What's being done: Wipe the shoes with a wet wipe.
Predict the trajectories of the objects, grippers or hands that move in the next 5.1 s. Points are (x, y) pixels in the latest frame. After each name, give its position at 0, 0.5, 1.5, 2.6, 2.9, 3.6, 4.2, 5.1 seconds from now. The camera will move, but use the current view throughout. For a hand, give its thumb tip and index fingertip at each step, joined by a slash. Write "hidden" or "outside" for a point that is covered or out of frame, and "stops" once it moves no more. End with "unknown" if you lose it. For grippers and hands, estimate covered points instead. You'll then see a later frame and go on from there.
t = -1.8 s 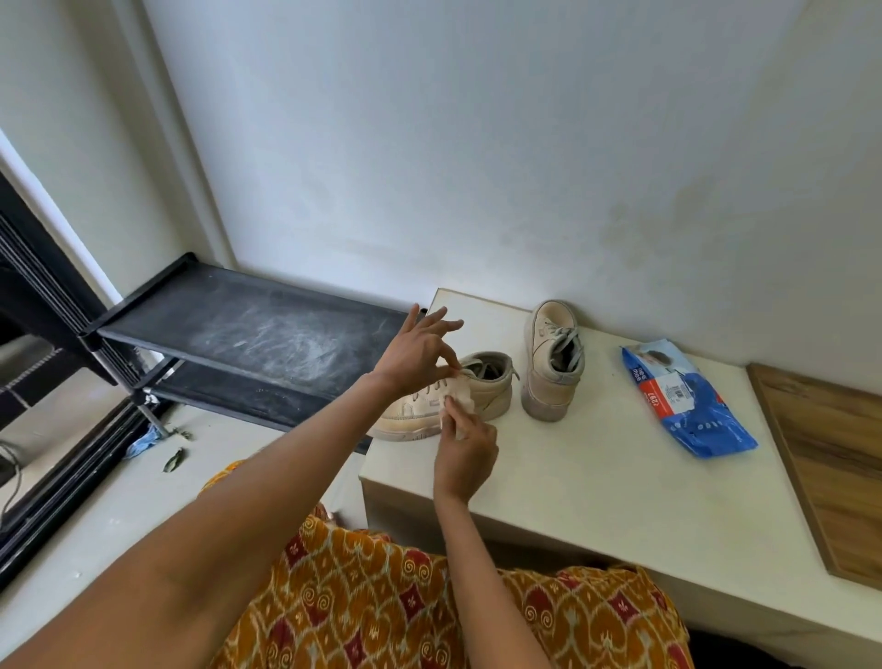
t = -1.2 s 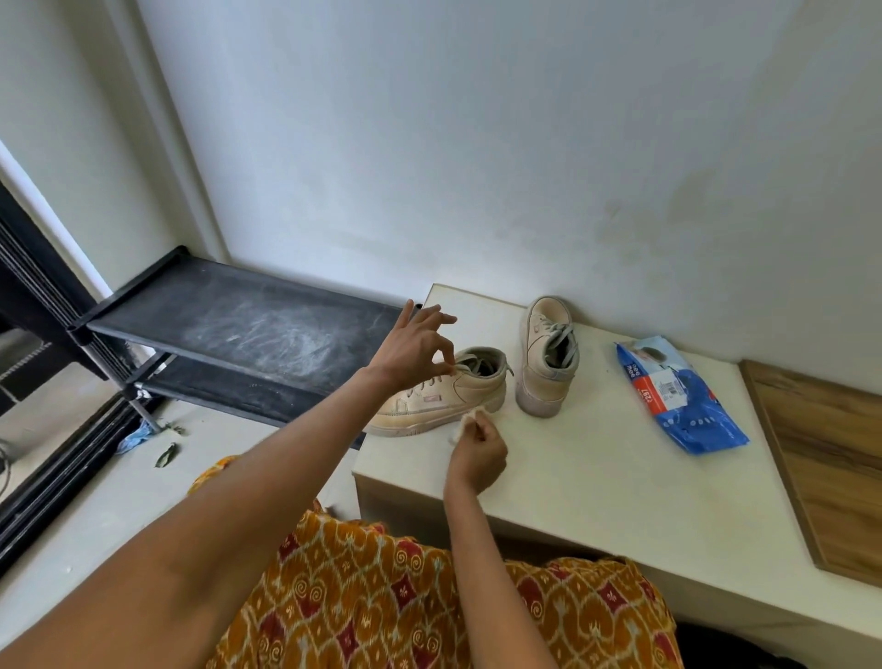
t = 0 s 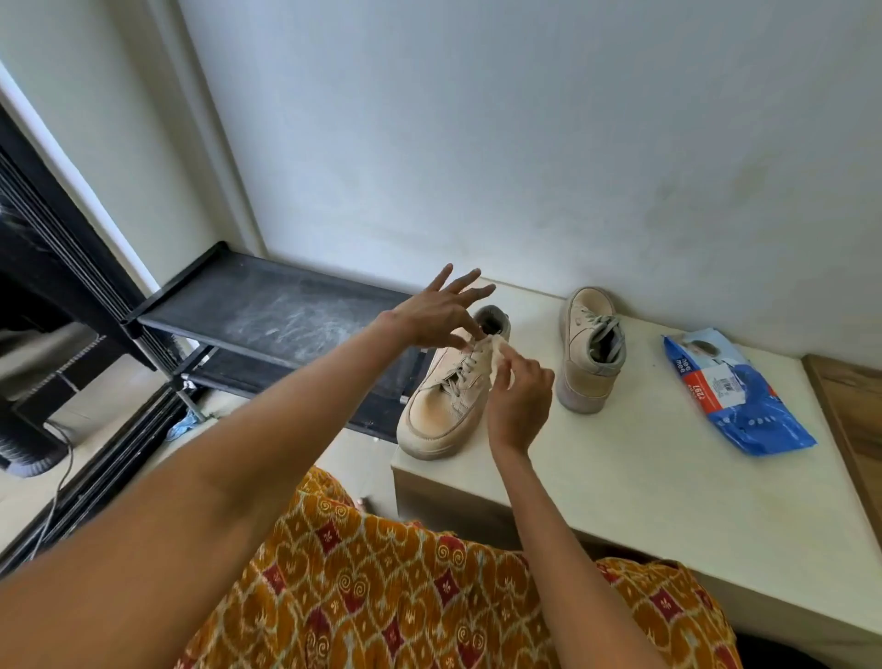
beige lace-up sneaker: (452, 389) (452, 388) (467, 385) (471, 390) (465, 385) (473, 385) (471, 372) (447, 376)
crumpled white wet wipe: (498, 353) (494, 350) (505, 381) (530, 437) (533, 432) (487, 409) (489, 409) (480, 430)
left hand: (474, 351)/(487, 338) (477, 341)/(479, 334) (474, 332)/(461, 326) (437, 356)/(448, 351) (440, 355)/(437, 353) (443, 381)/(449, 393) (466, 397)/(458, 402) (451, 472)/(452, 416)
right hand: (501, 362)/(504, 346) (498, 363)/(501, 349) (511, 392)/(500, 391) (497, 458)/(519, 425) (515, 443)/(538, 425) (480, 423)/(484, 415) (490, 409)/(475, 409) (484, 434)/(479, 437)

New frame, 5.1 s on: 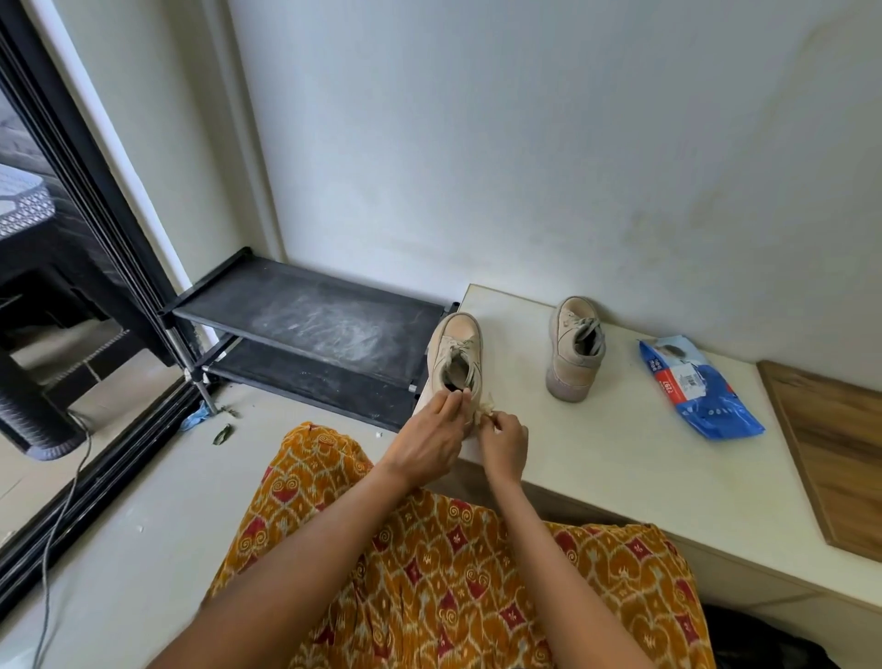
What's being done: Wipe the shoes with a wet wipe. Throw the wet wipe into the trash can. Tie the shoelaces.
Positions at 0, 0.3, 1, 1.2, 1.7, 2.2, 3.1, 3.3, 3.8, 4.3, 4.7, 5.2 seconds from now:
beige lace-up sneaker: (453, 368) (463, 359) (463, 355) (462, 359) (462, 359) (462, 359) (462, 359) (462, 359) (464, 352) (481, 420) (474, 428) (475, 427)
crumpled white wet wipe: (484, 414) (506, 399) (495, 424) (556, 419) (776, 597) outside hidden hidden hidden hidden hidden hidden
left hand: (460, 444)/(461, 396) (491, 432)/(493, 383) (486, 429)/(489, 378) (510, 403)/(509, 380) (761, 587)/(765, 616) outside (693, 497)/(722, 526) (626, 415)/(636, 431) (470, 367)/(462, 353) (469, 396)/(472, 404) (465, 389)/(468, 391) (469, 295)/(478, 312)
right hand: (487, 417)/(482, 421) (512, 400)/(510, 407) (490, 425)/(479, 428) (561, 422)/(550, 420) (777, 616)/(761, 606) outside (741, 524)/(716, 535) (655, 421)/(628, 434) (485, 372)/(487, 353) (478, 400)/(498, 414) (501, 401)/(506, 410) (483, 402)/(495, 407)

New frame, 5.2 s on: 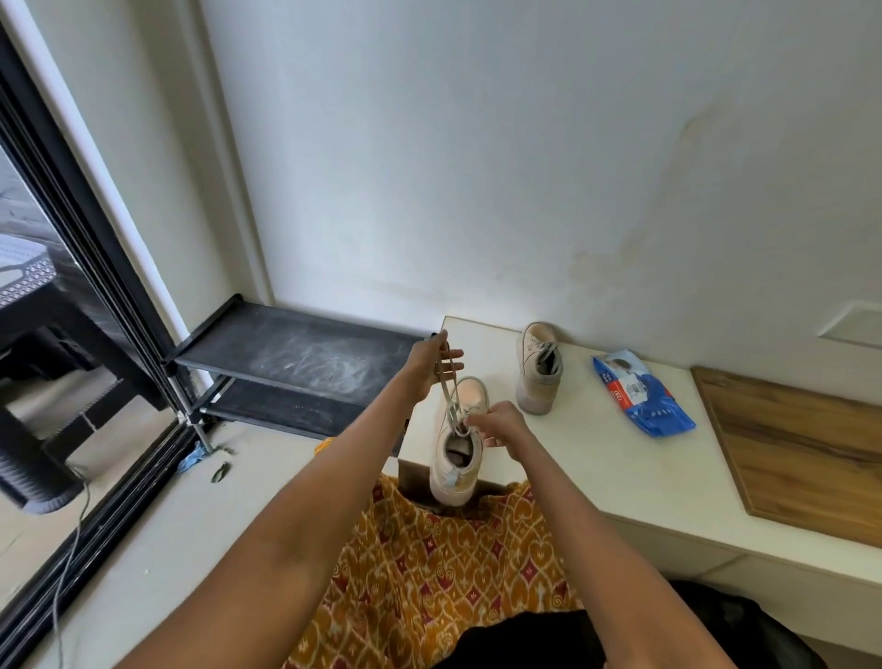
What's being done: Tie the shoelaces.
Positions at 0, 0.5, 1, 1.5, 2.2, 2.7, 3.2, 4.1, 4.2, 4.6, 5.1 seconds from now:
left hand: (446, 335)/(454, 347) (442, 328)/(449, 334) (454, 416)/(444, 416) (448, 408)/(442, 412) (461, 415)/(458, 418) (460, 416)/(457, 415) (453, 416)/(453, 420) (448, 352)/(438, 377) (450, 324)/(441, 350) (469, 233)/(479, 258) (473, 238)/(493, 291)
right hand: (464, 422)/(474, 425) (451, 440)/(453, 424) (515, 383)/(506, 392) (553, 390)/(558, 389) (466, 429)/(477, 433) (468, 431)/(473, 436) (486, 425)/(493, 422) (492, 366)/(491, 390) (491, 347)/(495, 374) (506, 271)/(495, 266) (485, 279)/(478, 289)

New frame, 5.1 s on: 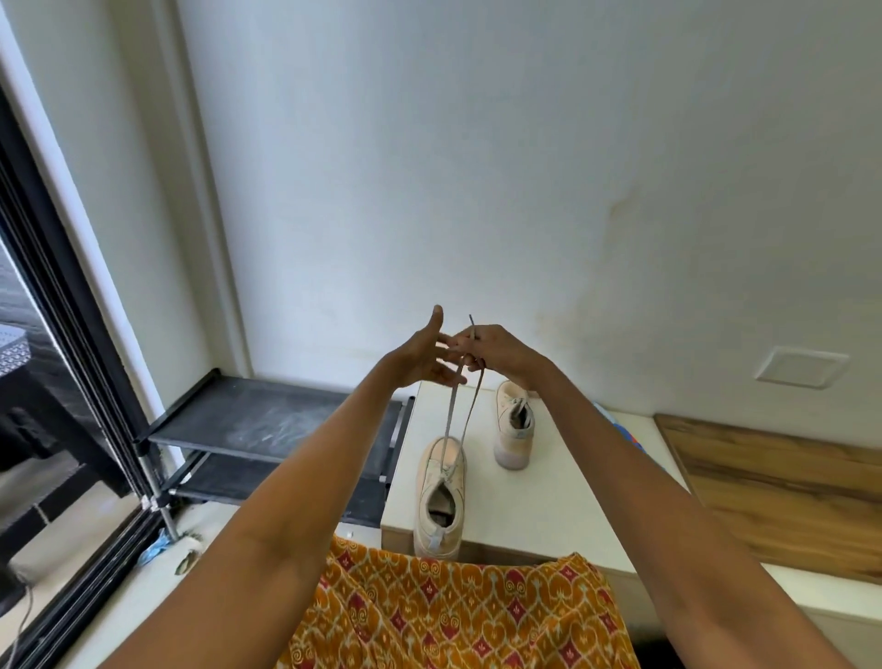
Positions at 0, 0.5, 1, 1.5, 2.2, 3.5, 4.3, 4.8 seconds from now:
left hand: (443, 307)/(463, 352) (458, 379)/(472, 373) (402, 387)/(406, 383) (383, 445)/(390, 448) (422, 471)/(435, 473) (436, 476)/(449, 478) (445, 471)/(442, 473) (450, 478)/(446, 476)
right hand: (455, 341)/(450, 350) (472, 374)/(471, 370) (531, 411)/(518, 405) (557, 469)/(550, 461) (460, 480)/(463, 485) (476, 474)/(474, 488) (455, 480)/(450, 479) (458, 479)/(459, 475)

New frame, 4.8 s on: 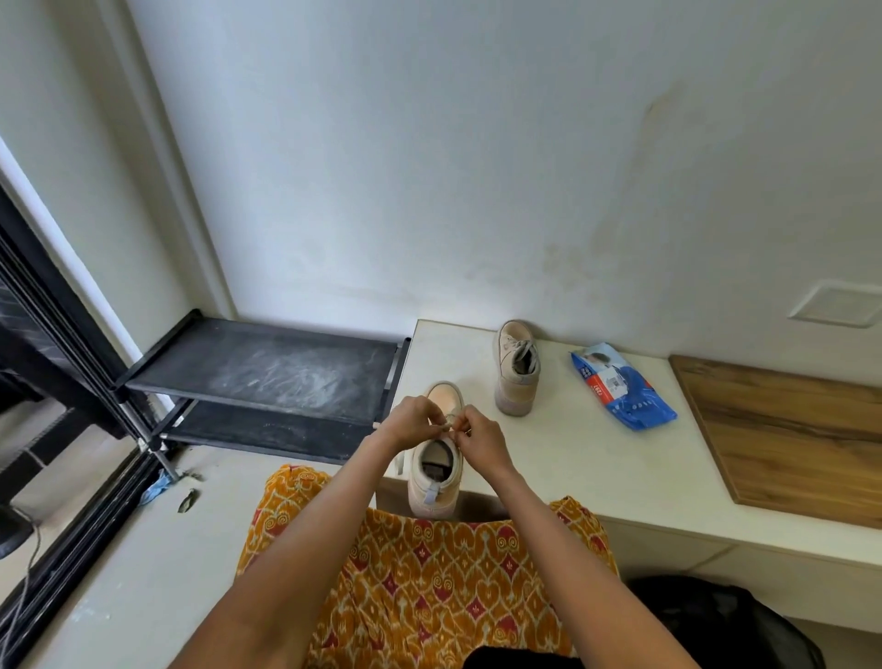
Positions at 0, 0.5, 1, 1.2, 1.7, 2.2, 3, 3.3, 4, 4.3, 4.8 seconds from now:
left hand: (445, 429)/(441, 427) (439, 422)/(439, 416) (435, 419)/(437, 415) (437, 425)/(442, 419) (444, 420)/(442, 419) (442, 422)/(438, 419) (440, 423)/(433, 420) (379, 374)/(395, 398) (438, 429)/(436, 410) (436, 424)/(433, 420) (431, 423)/(430, 422)
right hand: (453, 431)/(455, 427) (472, 402)/(468, 399) (446, 424)/(439, 421) (465, 409)/(462, 409) (450, 435)/(448, 436) (463, 437)/(468, 425) (438, 435)/(435, 422) (440, 435)/(435, 431) (446, 431)/(444, 429) (444, 432)/(442, 432) (443, 423)/(448, 426)

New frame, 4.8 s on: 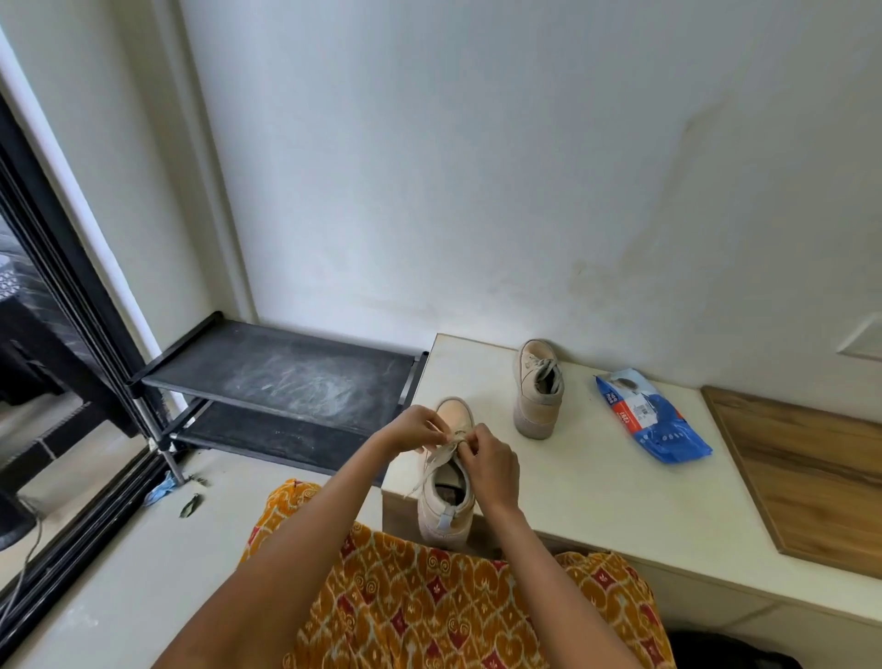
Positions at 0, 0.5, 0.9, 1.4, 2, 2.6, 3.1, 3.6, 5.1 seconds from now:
left hand: (448, 437)/(448, 436) (428, 422)/(436, 426) (444, 445)/(441, 412) (443, 448)/(449, 443) (450, 433)/(446, 431) (440, 440)/(439, 446) (454, 437)/(440, 454) (453, 433)/(442, 451) (445, 437)/(442, 451)
right hand: (461, 438)/(467, 442) (461, 446)/(460, 444) (461, 444)/(460, 440) (459, 446)/(456, 435) (468, 439)/(465, 458) (480, 451)/(478, 473) (469, 448)/(477, 464) (465, 444)/(472, 462) (449, 448)/(466, 460)

